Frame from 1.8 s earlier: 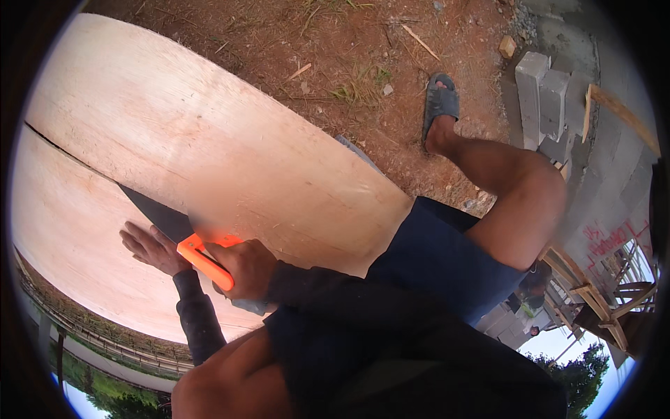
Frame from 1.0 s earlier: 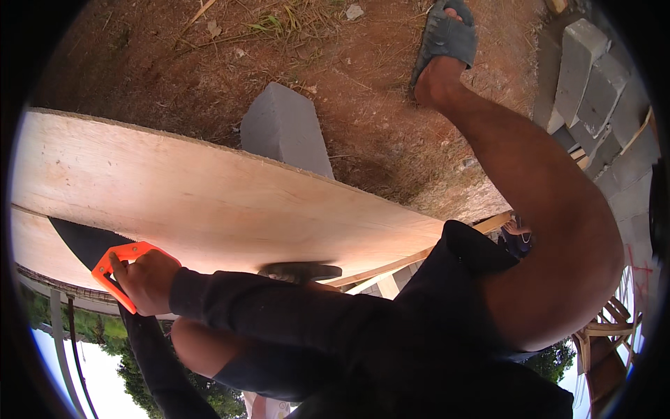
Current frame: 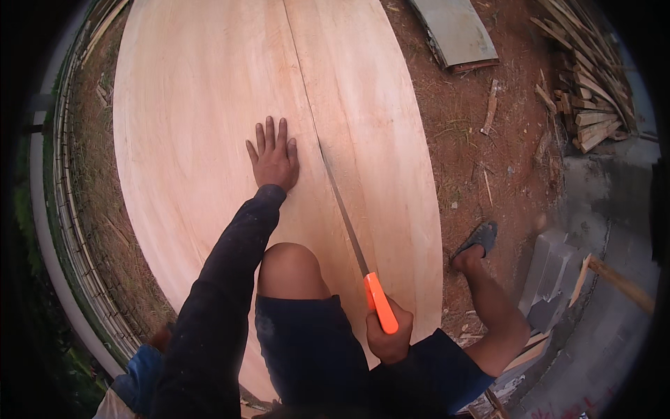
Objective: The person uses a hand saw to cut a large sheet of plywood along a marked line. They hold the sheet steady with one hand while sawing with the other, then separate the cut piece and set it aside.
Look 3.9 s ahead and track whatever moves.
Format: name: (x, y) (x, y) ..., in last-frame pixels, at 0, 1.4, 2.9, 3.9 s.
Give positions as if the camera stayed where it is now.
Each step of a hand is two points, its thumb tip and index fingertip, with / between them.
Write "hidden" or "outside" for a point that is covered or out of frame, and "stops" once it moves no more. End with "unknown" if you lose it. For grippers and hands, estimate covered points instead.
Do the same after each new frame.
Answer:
hand saw with orange handle: (364, 267) (357, 275) (350, 244) (339, 187)
right hand: (371, 306)/(371, 289) (359, 311)/(363, 280) (354, 284)/(358, 256) (342, 235)/(347, 212)

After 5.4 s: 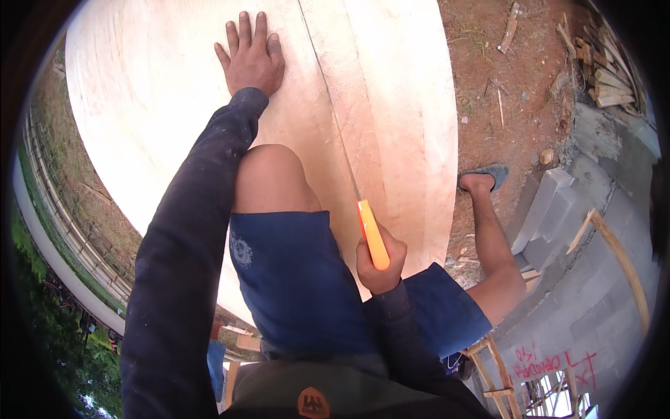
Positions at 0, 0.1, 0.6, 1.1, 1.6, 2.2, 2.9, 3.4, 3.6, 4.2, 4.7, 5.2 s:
hand saw with orange handle: (358, 195) (342, 112) (357, 178) (363, 223) (369, 238) (368, 241) (355, 172) (366, 232) (356, 136) (350, 142) (360, 154) (343, 155)
right hand: (365, 239)/(366, 205) (350, 172)/(353, 144) (365, 224)/(365, 196) (371, 265)/(373, 234) (376, 272)/(375, 250) (374, 279)/(376, 249) (364, 221)/(363, 213) (374, 270)/(375, 245) (359, 190)/(362, 162) (357, 199)/(361, 173) (361, 208)/(366, 182) (347, 209)/(357, 182)

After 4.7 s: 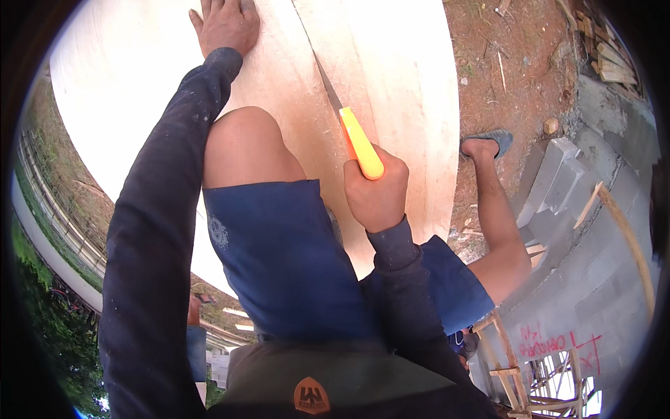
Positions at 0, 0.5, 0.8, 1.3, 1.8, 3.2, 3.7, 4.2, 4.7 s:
hand saw with orange handle: (343, 111) (334, 114) (366, 210) (360, 191) (351, 148) (359, 169) (365, 209) (334, 114) (339, 121)
left hand: outside (239, 1)/outside (232, 2)/outside (229, 4)/outside unknown
right hand: (348, 170)/(352, 142) (333, 173)/(343, 143) (360, 261)/(370, 232) (348, 239)/(358, 208) (339, 198)/(350, 166) (349, 215)/(359, 185) (361, 256)/(369, 227) (334, 164)/(343, 129) (346, 168)/(348, 148)

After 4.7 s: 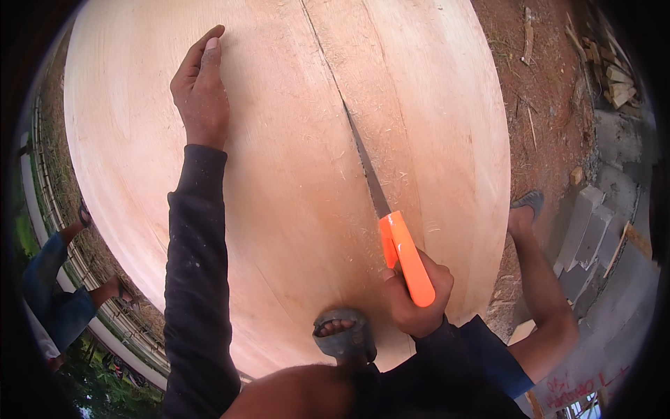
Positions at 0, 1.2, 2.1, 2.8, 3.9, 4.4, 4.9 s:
hand saw with orange handle: (386, 215) (399, 215) (393, 220) (384, 208) (380, 243) stops
left hand: (215, 45)/(223, 31) (337, 146)/(324, 117) (354, 158)/(324, 126) (333, 129)/(314, 96) (441, 288)/(442, 269) (466, 305)/(465, 290) (286, 262)/(241, 257)
right hand: (391, 273)/(395, 249) (404, 263)/(405, 262) (410, 268)/(403, 250) (383, 255)/(391, 215) (471, 290)/(475, 282) (478, 292)/(482, 279) (470, 324)/(474, 309)

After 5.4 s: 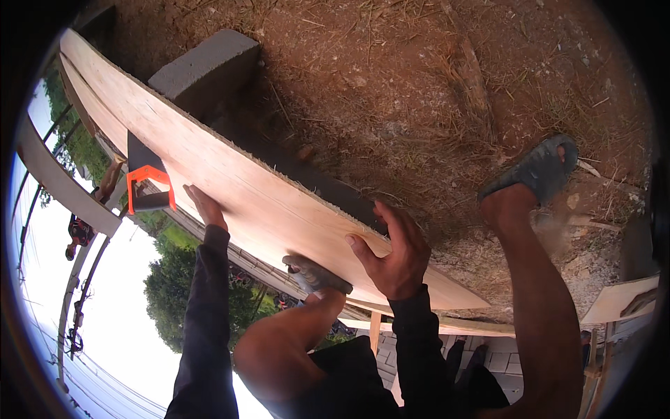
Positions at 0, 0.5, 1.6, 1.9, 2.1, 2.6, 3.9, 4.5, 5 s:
hand saw with orange handle: (148, 176) (148, 176) (145, 165) (150, 148) (150, 154) (161, 164) stops
left hand: (191, 188)/(185, 185) (204, 184)/(193, 177) (191, 154)/(180, 148) (188, 153)/(178, 146) (187, 155)/(177, 149) (188, 147)/(177, 141) outside (336, 378)/(380, 343) unknown
right hand: (355, 236)/(383, 202) (339, 233)/(357, 199) (162, 183)/(152, 156) (163, 166)/(159, 143) (160, 169)/(156, 148) (221, 216)/(209, 190) (587, 361)/(591, 358) unknown

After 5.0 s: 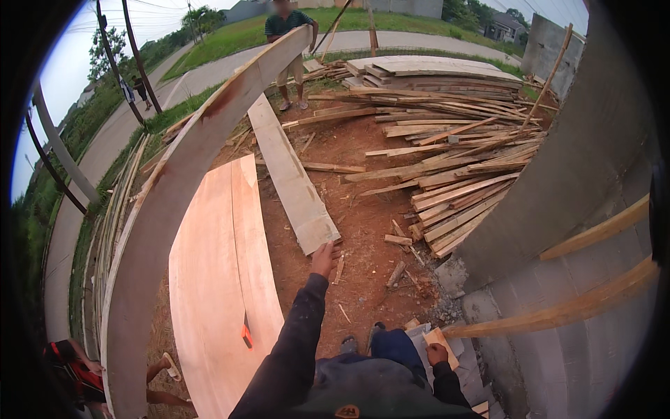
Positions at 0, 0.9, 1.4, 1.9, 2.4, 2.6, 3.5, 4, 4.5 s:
left hand: (329, 243)/(334, 245) (385, 310)/(388, 317) (427, 310)/(428, 315) (443, 318)/(444, 313) (440, 313)/(442, 315) (438, 320)/(440, 319) (383, 312)/(384, 317) (404, 304)/(397, 309) (411, 291)/(396, 294)
right hand: (427, 347)/(427, 348) (412, 193)/(412, 196) (372, 230)/(372, 233) (385, 254)/(382, 251) (387, 251)/(384, 249) (392, 250)/(390, 247) (467, 303)/(452, 319) (447, 300)/(436, 311) (417, 285)/(400, 293)

